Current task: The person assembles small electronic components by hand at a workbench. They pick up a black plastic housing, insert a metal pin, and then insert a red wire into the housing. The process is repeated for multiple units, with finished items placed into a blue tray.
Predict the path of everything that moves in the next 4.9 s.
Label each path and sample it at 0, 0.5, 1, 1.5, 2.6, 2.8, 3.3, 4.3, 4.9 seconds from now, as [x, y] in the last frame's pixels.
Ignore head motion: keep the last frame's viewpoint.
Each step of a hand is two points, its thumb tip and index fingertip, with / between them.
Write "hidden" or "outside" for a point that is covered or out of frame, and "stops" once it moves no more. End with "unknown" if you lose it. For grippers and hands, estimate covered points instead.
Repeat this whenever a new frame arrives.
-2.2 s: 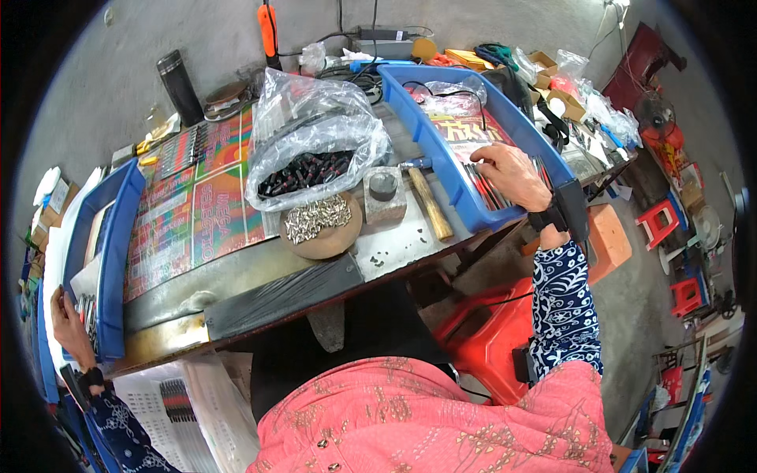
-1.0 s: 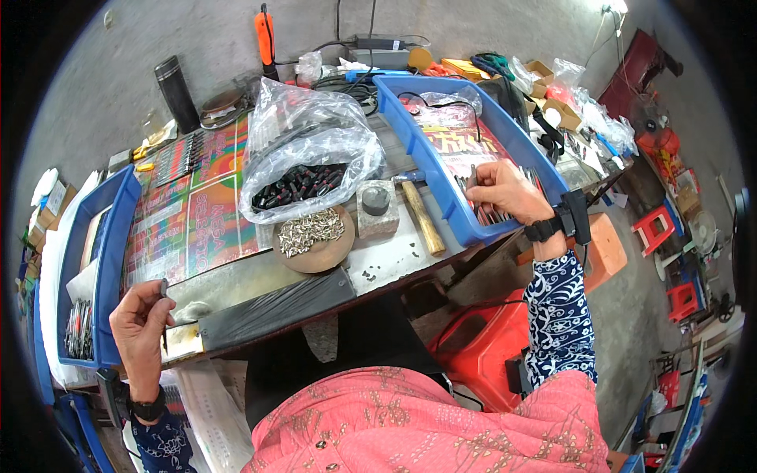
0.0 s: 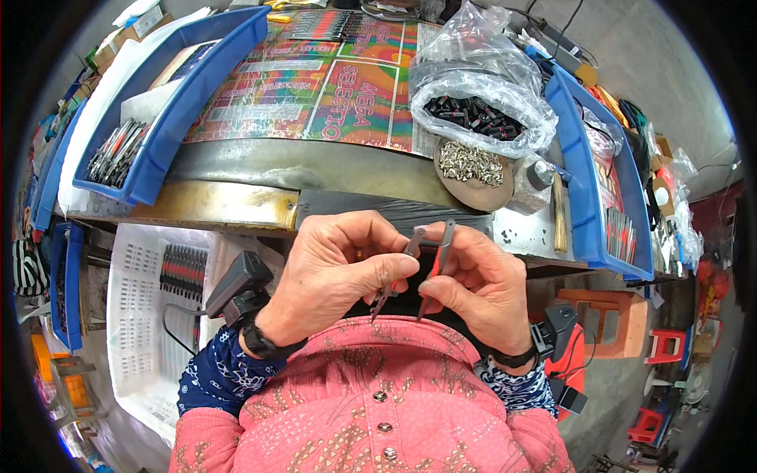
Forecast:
grey and red metal compass leg: [396, 274] [402, 276] [405, 275] [405, 275] [404, 271] [405, 269] [418, 196] [399, 235] [397, 216]
grey and red metal compass leg: [436, 268] [414, 276] [416, 277] [416, 276] [414, 272] [415, 270] [430, 199] [405, 240] [401, 220]
left hand: [409, 263]/[404, 256] [412, 261]/[408, 258] [412, 262]/[412, 258] [413, 260]/[410, 259] [410, 249]/[410, 248] [414, 245]/[411, 246] [434, 167]/[437, 159] [424, 207]/[426, 209] [423, 224]/[423, 199]
right hand: [420, 283]/[419, 227] [402, 285]/[406, 229] [400, 289]/[407, 227] [401, 286]/[404, 224] [401, 280]/[403, 222] [402, 277]/[403, 220] [413, 198]/[418, 135] [435, 193]/[426, 162] [436, 200]/[438, 187]

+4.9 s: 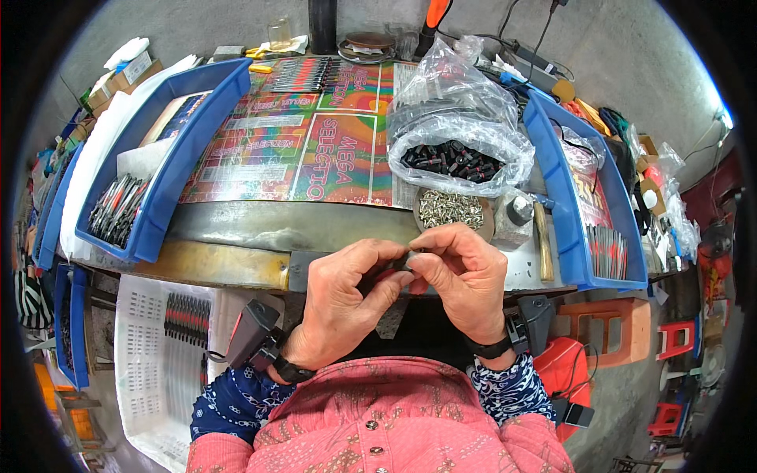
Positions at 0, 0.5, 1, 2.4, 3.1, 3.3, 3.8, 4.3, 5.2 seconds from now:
grey and red metal compass leg: [380, 273] [355, 263] [342, 258] [385, 318] [380, 335] [379, 339] [371, 345] [375, 348] [370, 314]
grey and red metal compass leg: [383, 277] [357, 266] [344, 260] [386, 320] [381, 336] [380, 340] [372, 347] [376, 349] [371, 316]
black plastic housing with red ring: hidden hidden hidden [420, 304] [409, 327] [406, 332] [402, 337] [398, 343] [402, 303]
left hand: [405, 277]/[403, 254] [374, 268]/[371, 246] [358, 261]/[355, 242] [397, 323]/[400, 304] [390, 344]/[392, 324] [388, 347]/[390, 327] [384, 348]/[386, 331] [384, 354]/[385, 337] [387, 318]/[384, 299]
right hand: [414, 257]/[415, 243] [439, 171]/[436, 160] [433, 167]/[429, 152] [429, 298]/[418, 288] [405, 338]/[405, 315] [403, 343]/[404, 321] [401, 345]/[404, 324] [402, 347]/[400, 330] [444, 275]/[451, 254]

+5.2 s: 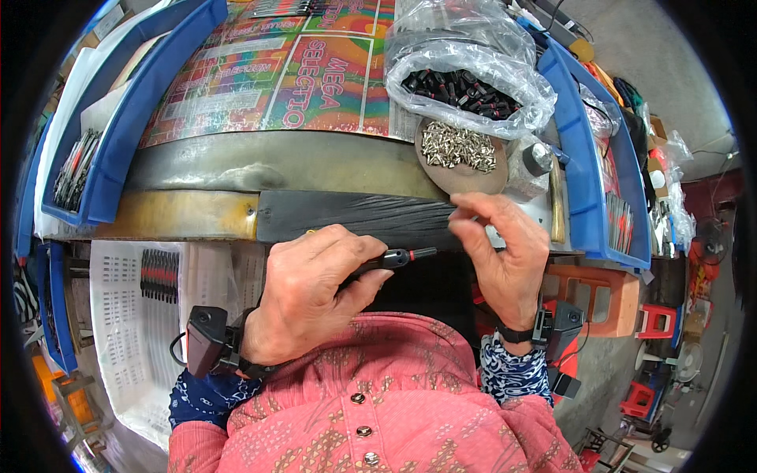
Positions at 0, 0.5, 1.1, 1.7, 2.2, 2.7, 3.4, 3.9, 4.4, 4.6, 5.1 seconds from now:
grey and red metal compass leg: [357, 270] [343, 253] [353, 251] [353, 260] [368, 267] hidden hidden hidden hidden hidden hidden
grey and red metal compass leg: [358, 272] [344, 256] [354, 254] [354, 262] [369, 270] hidden hidden hidden hidden hidden hidden
black plastic housing with red ring: [397, 257] [381, 241] [392, 240] [392, 247] [398, 258] [397, 271] [400, 283] [397, 279] [401, 271] stops
small silver metal pin: hidden hidden hidden [466, 201] [441, 234] [398, 267] [408, 277] [400, 280] hidden hidden hidden
left hand: [378, 274]/[376, 252] [363, 259]/[361, 234] [371, 258]/[372, 235] [373, 265]/[369, 242] [377, 276]/[379, 255] [389, 295]/[386, 278] [378, 296]/[384, 274] [383, 293]/[384, 276] [374, 282]/[381, 264] [376, 285]/[382, 265] [387, 282]/[388, 269]
right hand: [449, 225]/[460, 201] [472, 170]/[458, 147] [472, 212]/[479, 184] [476, 204]/[479, 196] [444, 238]/[456, 228] [404, 268]/[412, 259] [413, 278]/[420, 265] [412, 283]/[412, 271] [410, 279]/[415, 253] [416, 265]/[415, 246] [410, 260]/[409, 259]

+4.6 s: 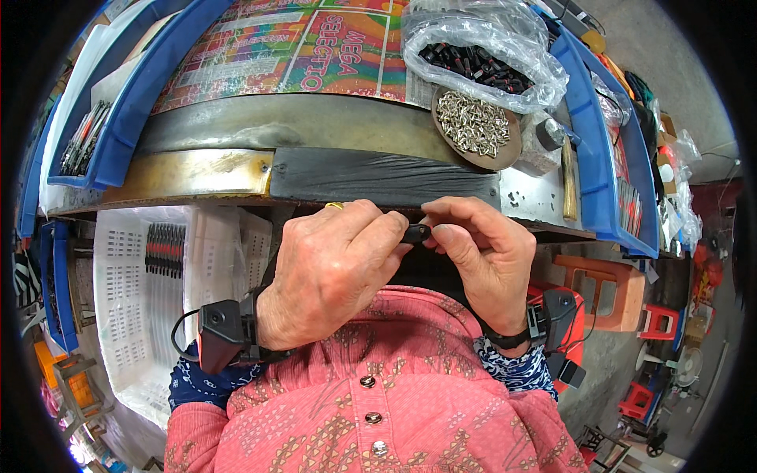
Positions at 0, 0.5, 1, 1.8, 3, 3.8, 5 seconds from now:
grey and red metal compass leg: hidden hidden hidden hidden [380, 230] hidden [239, 41]
grey and red metal compass leg: hidden hidden hidden hidden [382, 232] hidden [240, 44]
black plastic housing with red ring: [416, 233] [420, 227] [419, 202] [418, 200] [414, 218] [406, 223] [259, 32]
small silver metal pin: hidden hidden hidden [487, 172] [425, 222] [411, 230] hidden
left hand: [390, 247]/[398, 223] [401, 244]/[404, 227] [391, 221]/[398, 198] [394, 220]/[398, 200] [396, 240]/[389, 218] [381, 242]/[389, 218] [247, 42]/[246, 31]
right hand: [433, 225]/[431, 206] [426, 220]/[424, 220] [494, 178]/[506, 155] [498, 179]/[498, 166] [432, 227]/[444, 212] [424, 237]/[426, 215] [474, 175]/[480, 166]

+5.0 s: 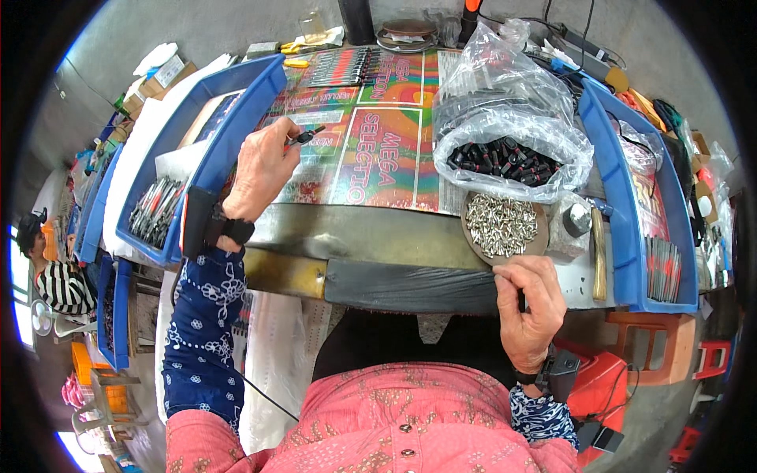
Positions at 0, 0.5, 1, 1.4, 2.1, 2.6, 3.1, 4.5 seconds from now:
grey and red metal compass leg: [289, 143] [322, 101] [333, 90] [333, 88] hidden hidden hidden hidden
grey and red metal compass leg: [290, 145] [323, 103] [334, 92] [334, 90] hidden hidden hidden hidden
black plastic housing with red ring: [305, 137] [337, 100] [349, 89] [347, 88] [355, 85] stops
grey and red metal compass leg: hidden hidden hidden hidden hidden [187, 194] [203, 182] [165, 168]
left hand: [296, 144]/[294, 132] [325, 106]/[328, 96] [333, 93]/[339, 83] [334, 89]/[342, 80] [193, 165]/[194, 157] [181, 197]/[180, 191] [199, 180]/[197, 177] [171, 162]/[175, 155]
right hand: [499, 275]/[504, 268] [487, 289]/[491, 279] [484, 303]/[486, 288] [487, 298]/[488, 283] [505, 278]/[501, 268] [506, 272]/[503, 267] [504, 270]/[501, 264] [649, 238]/[644, 228]

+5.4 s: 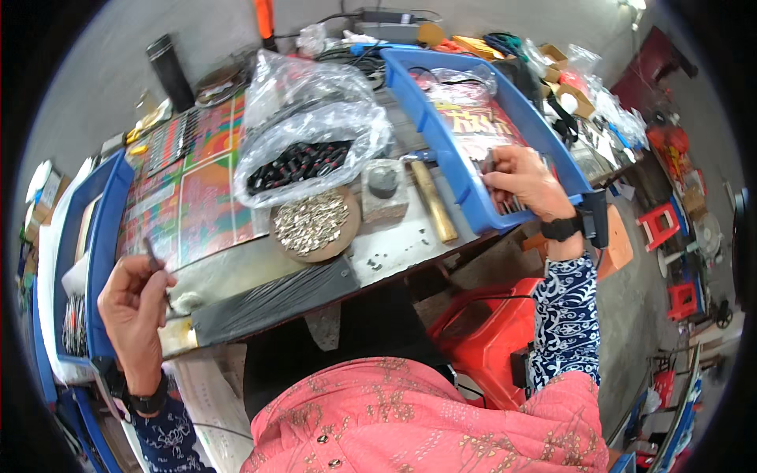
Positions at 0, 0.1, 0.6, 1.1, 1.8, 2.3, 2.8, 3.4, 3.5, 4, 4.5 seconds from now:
grey and red metal compass leg: [157, 272] [176, 283] [228, 299] [249, 327] [268, 343] [274, 342] [277, 345] [277, 342] [276, 340] [236, 294] [214, 242]
grey and red metal compass leg: [492, 180] [495, 182] [452, 199] [311, 306] [284, 338] [289, 339] [291, 341] [292, 339] [290, 337] [251, 288] [228, 237]
left hand: [158, 271]/[157, 267] [175, 278]/[174, 271] [236, 302]/[230, 295] [246, 312]/[257, 309] [270, 331]/[272, 328] [275, 328]/[275, 327] [273, 331]/[280, 329] [272, 326]/[279, 326] [273, 325]/[278, 326] [226, 268]/[237, 265] [205, 211]/[214, 206]
right hand: [485, 178]/[485, 177] [488, 177]/[491, 181] [448, 191]/[449, 189] [304, 310]/[302, 302] [284, 349]/[259, 299] [286, 348]/[263, 298] [288, 349]/[264, 302] [288, 347]/[266, 301] [285, 346]/[263, 298] [240, 297]/[224, 246] [214, 242]/[200, 197]

